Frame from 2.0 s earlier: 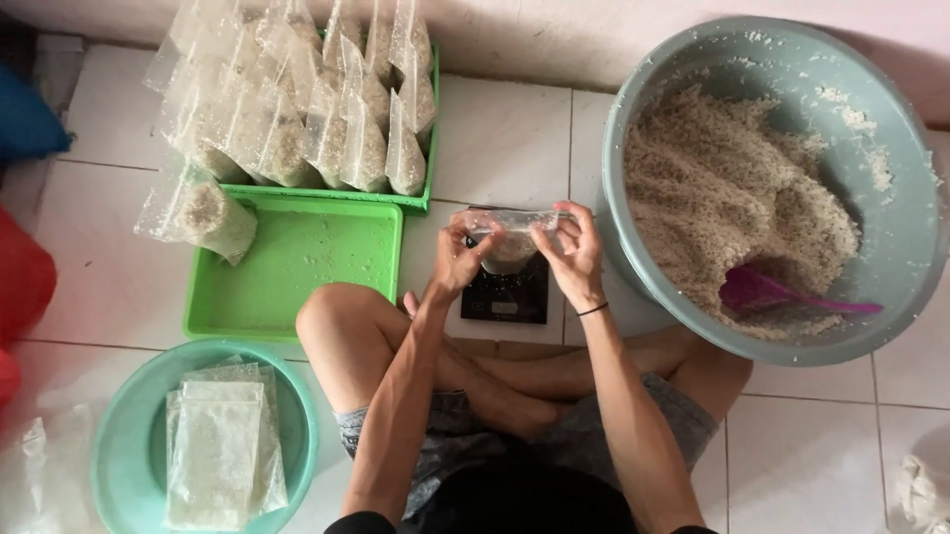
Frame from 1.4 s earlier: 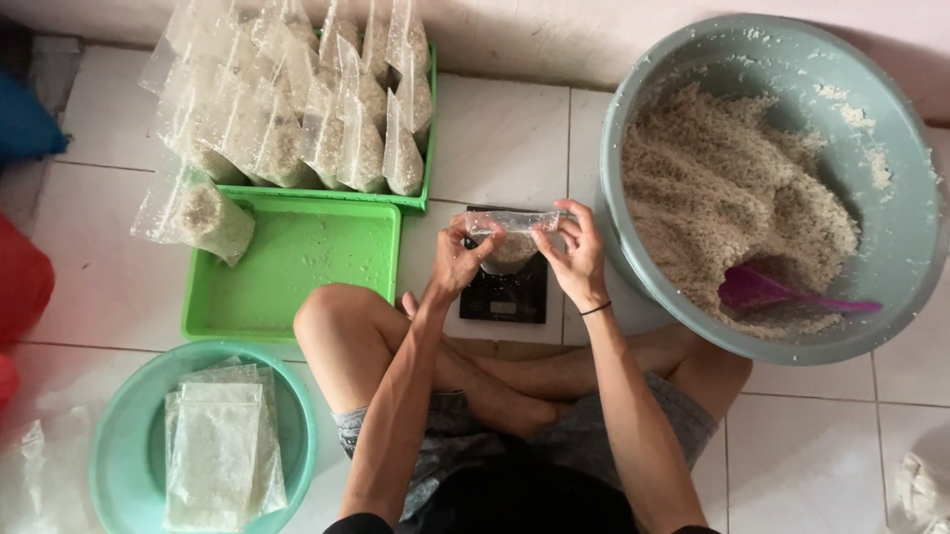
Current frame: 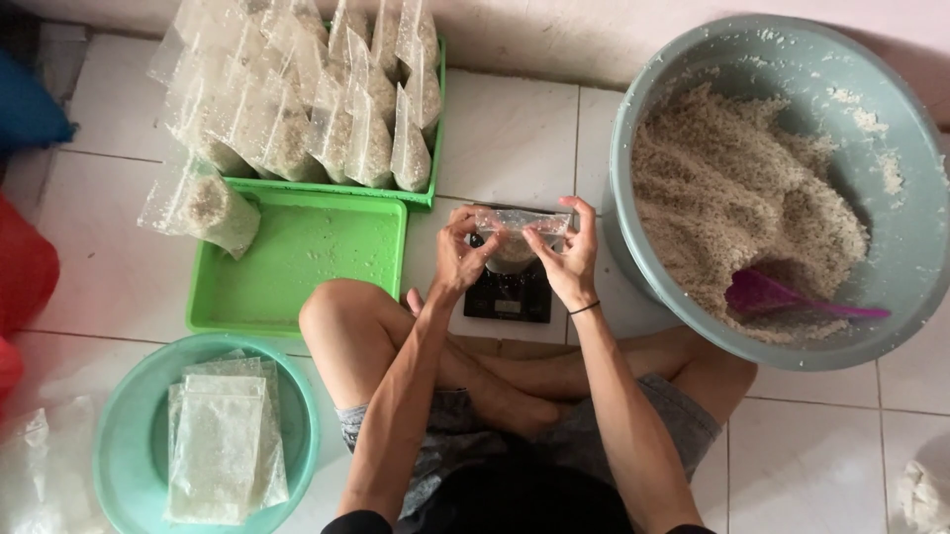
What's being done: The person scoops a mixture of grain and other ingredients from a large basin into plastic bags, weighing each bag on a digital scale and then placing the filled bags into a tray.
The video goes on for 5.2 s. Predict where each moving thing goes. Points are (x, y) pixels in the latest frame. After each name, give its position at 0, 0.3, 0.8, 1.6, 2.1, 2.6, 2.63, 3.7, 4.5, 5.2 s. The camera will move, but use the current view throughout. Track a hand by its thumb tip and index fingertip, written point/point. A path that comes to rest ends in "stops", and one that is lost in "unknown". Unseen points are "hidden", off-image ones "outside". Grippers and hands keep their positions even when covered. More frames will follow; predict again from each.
clear plastic bag filled with grain: (514, 242) (517, 241) (523, 244) (514, 243) (462, 228) (232, 230) (233, 228) (246, 203) (246, 204) (253, 212)
left hand: (504, 233)/(502, 229) (496, 229)/(492, 226) (494, 233)/(488, 230) (520, 281)/(492, 236) (480, 266)/(440, 216) (280, 251)/(238, 250) (283, 252)/(242, 253) (285, 232)/(247, 239) (286, 236)/(244, 237) (259, 368)/(219, 362)
right hand: (525, 231)/(565, 193) (534, 232)/(574, 197) (553, 233)/(590, 204) (547, 232)/(554, 228) (505, 197)/(521, 172) (498, 288)/(499, 264) (501, 289)/(502, 266) (548, 295)/(562, 269) (539, 296)/(559, 267) (533, 301)/(556, 277)

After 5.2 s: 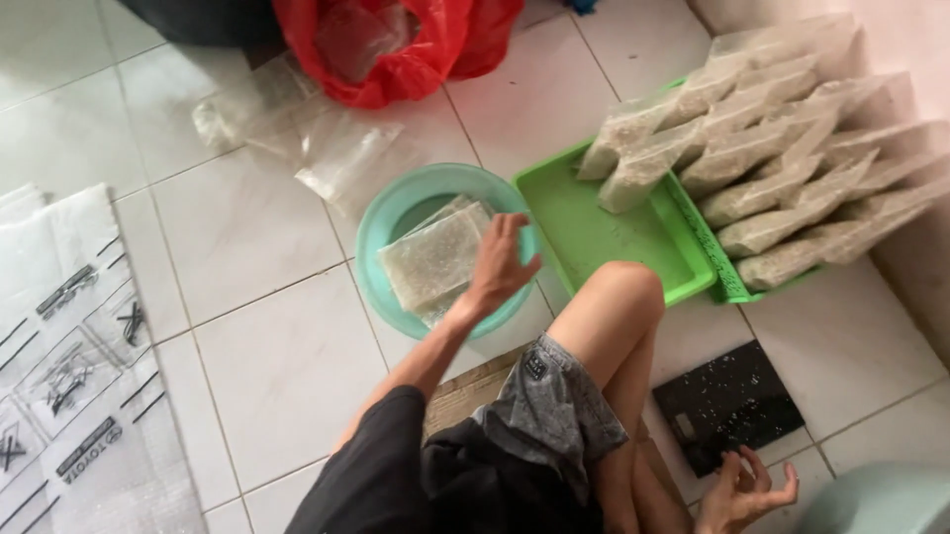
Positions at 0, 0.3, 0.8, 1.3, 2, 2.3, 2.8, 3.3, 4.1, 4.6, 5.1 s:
clear plastic zip pouch: (435, 257) (447, 252) (461, 246) (725, 198) (795, 428) (791, 432) (798, 428) (801, 427) (821, 456) (835, 466) (830, 470)
left hand: (537, 255)/(527, 224) (472, 294)/(438, 226) (486, 287)/(441, 206) (701, 260)/(722, 143) (758, 476)/(835, 391) (746, 483)/(830, 400) (747, 465)/(836, 398) (760, 452)/(822, 398) (755, 467)/(844, 412) (795, 397)/(780, 404) (786, 396)/(765, 400)
right hand: (735, 453)/(787, 467) (733, 452)/(784, 467) (733, 453)/(780, 464) (728, 456)/(756, 450) (782, 479)/(813, 482) (789, 479)/(809, 474) (785, 460)/(809, 468) (800, 452)/(812, 463) (774, 450)/(881, 449) (787, 463)/(895, 470) (794, 477)/(894, 482)

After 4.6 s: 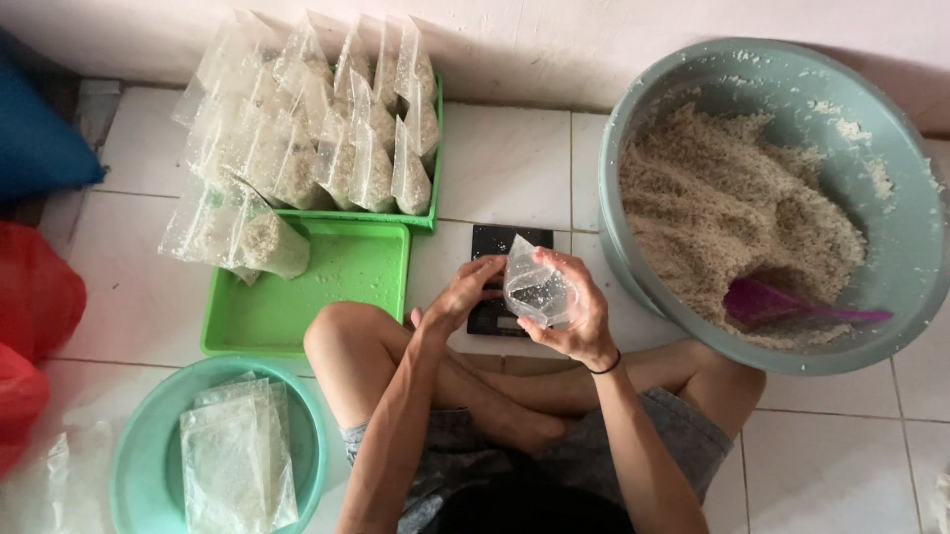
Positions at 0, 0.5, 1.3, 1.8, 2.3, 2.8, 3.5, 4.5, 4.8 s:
clear plastic zip pouch: (537, 285) (534, 295) (532, 304) (535, 307) (539, 289) (548, 281) (533, 285) (543, 273) (532, 285)
left hand: (502, 253)/(513, 258) (504, 254)/(510, 262) (501, 255)/(504, 267) (505, 260)/(505, 271) (500, 251)/(511, 259) (513, 282)/(511, 288) (533, 326)/(534, 253) (532, 316)/(514, 236) (529, 329)/(532, 258)
right hand: (516, 320)/(547, 257) (522, 328)/(547, 269) (524, 336)/(545, 282) (523, 343)/(537, 287) (528, 320)/(547, 270) (536, 311)/(562, 259) (512, 320)/(546, 238) (555, 251)/(558, 242) (547, 260)/(567, 227)

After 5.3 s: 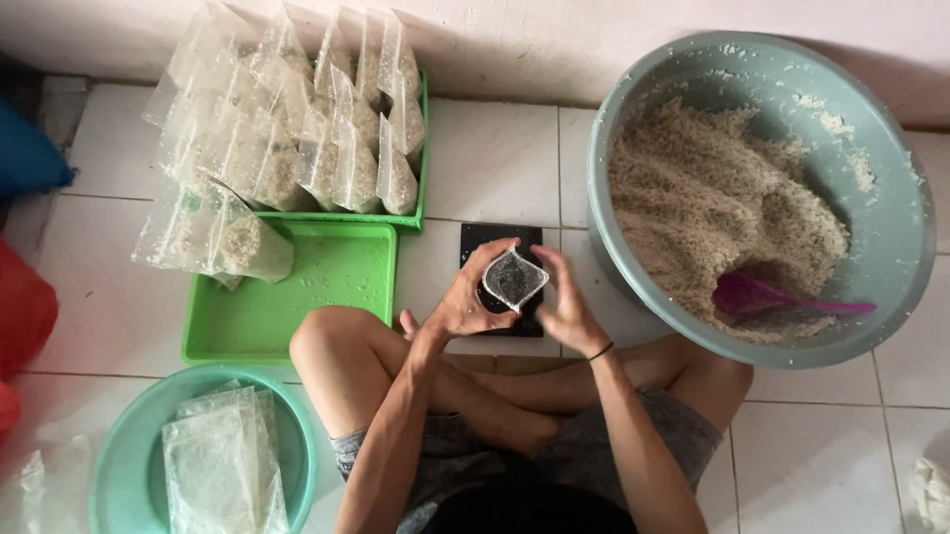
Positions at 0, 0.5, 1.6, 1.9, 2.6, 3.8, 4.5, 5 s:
clear plastic zip pouch: (514, 279) (580, 271) (728, 231) (730, 231) (731, 225) (748, 226) stops
purple plastic scoop: (769, 300) (769, 300) (756, 288) (795, 269) (757, 300) (825, 225) (797, 221) (806, 216)
left hand: (516, 317)/(514, 241) (582, 315)/(594, 227) (745, 268)/(733, 188) (742, 277)/(733, 186) (747, 273)/(730, 179) (748, 281)/(739, 179) (735, 275)/(729, 185) (735, 271)/(728, 182)
right hand: (544, 308)/(536, 246) (544, 305)/(577, 241) (806, 279)/(803, 291) (848, 284)/(844, 302) (795, 299)/(816, 318) (883, 234)/(895, 290) (863, 240)/(860, 256) (871, 234)/(879, 237)

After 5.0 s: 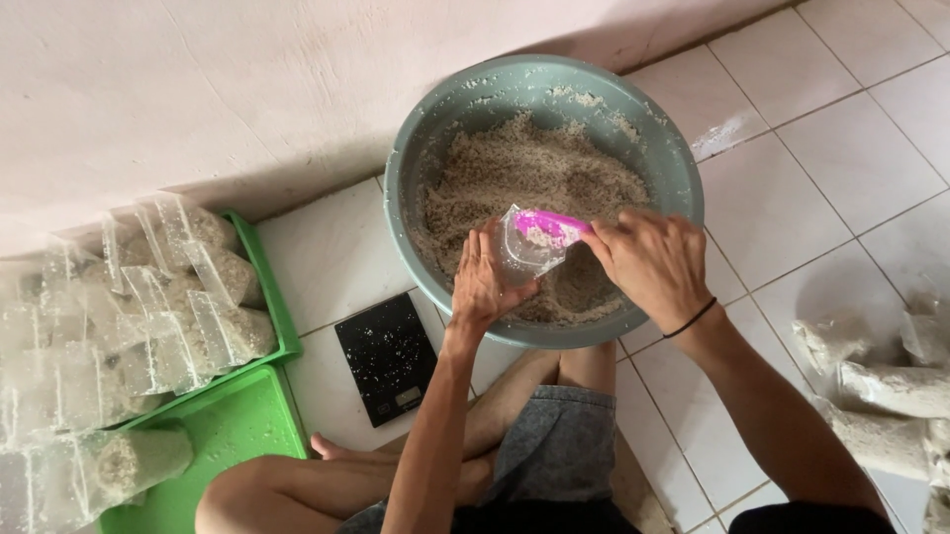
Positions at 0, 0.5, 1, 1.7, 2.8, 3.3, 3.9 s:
purple plastic scoop: (555, 228) (600, 207) (585, 268) (596, 281) (568, 231) (561, 233) (599, 229)
right hand: (591, 234)/(603, 230) (633, 221)/(653, 228) (607, 254)/(613, 270) (614, 274)/(649, 286) (602, 231)/(625, 242) (593, 241)/(611, 241) (629, 234)/(657, 263)

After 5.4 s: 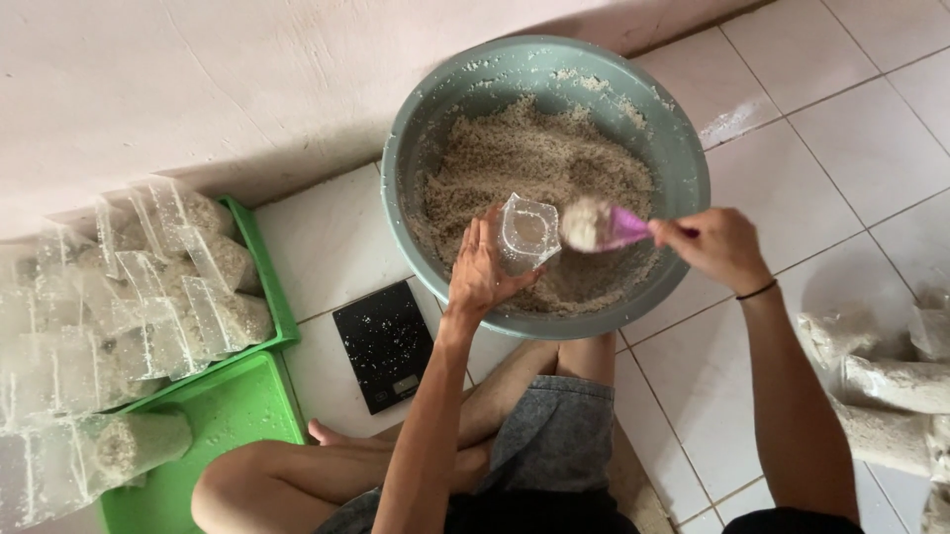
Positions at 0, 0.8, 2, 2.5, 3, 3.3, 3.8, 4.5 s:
purple plastic scoop: (615, 227) (576, 211) (559, 214) (617, 238) (587, 268) (590, 275) (613, 242) (572, 216)
right hand: (651, 224)/(664, 250) (612, 218)/(627, 229) (597, 232)/(610, 228) (639, 236)/(660, 263) (612, 264)/(629, 274) (607, 270)/(627, 279) (644, 238)/(664, 271) (605, 220)/(637, 244)

